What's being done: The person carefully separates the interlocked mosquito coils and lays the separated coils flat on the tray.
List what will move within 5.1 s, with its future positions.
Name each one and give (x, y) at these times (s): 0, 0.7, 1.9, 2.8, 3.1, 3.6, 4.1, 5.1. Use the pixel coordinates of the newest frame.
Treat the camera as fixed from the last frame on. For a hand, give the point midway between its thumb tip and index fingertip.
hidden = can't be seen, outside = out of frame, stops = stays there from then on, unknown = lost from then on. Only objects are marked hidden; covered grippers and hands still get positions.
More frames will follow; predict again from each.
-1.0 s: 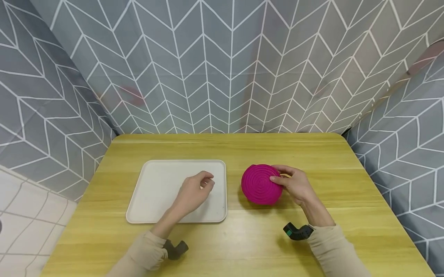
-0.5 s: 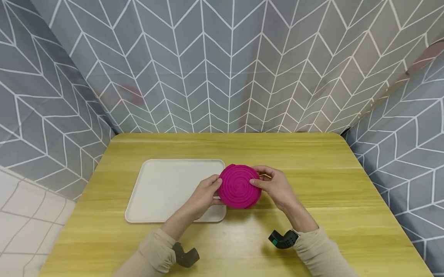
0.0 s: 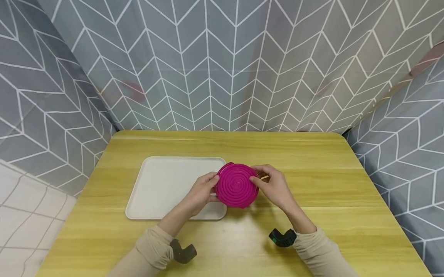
right hand: (248, 174) (249, 178) (249, 183) (247, 183) (245, 178) (246, 185) stops

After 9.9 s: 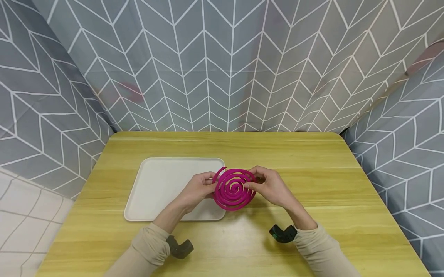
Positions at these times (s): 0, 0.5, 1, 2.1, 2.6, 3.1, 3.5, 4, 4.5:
magenta spiral mosquito coil: (234, 188) (233, 188) (233, 188) (234, 187) (233, 188) (233, 187) (233, 186) (222, 181) (166, 185)
left hand: (220, 184) (221, 185) (220, 185) (221, 185) (221, 184) (222, 184) (220, 184) (211, 177) (153, 179)

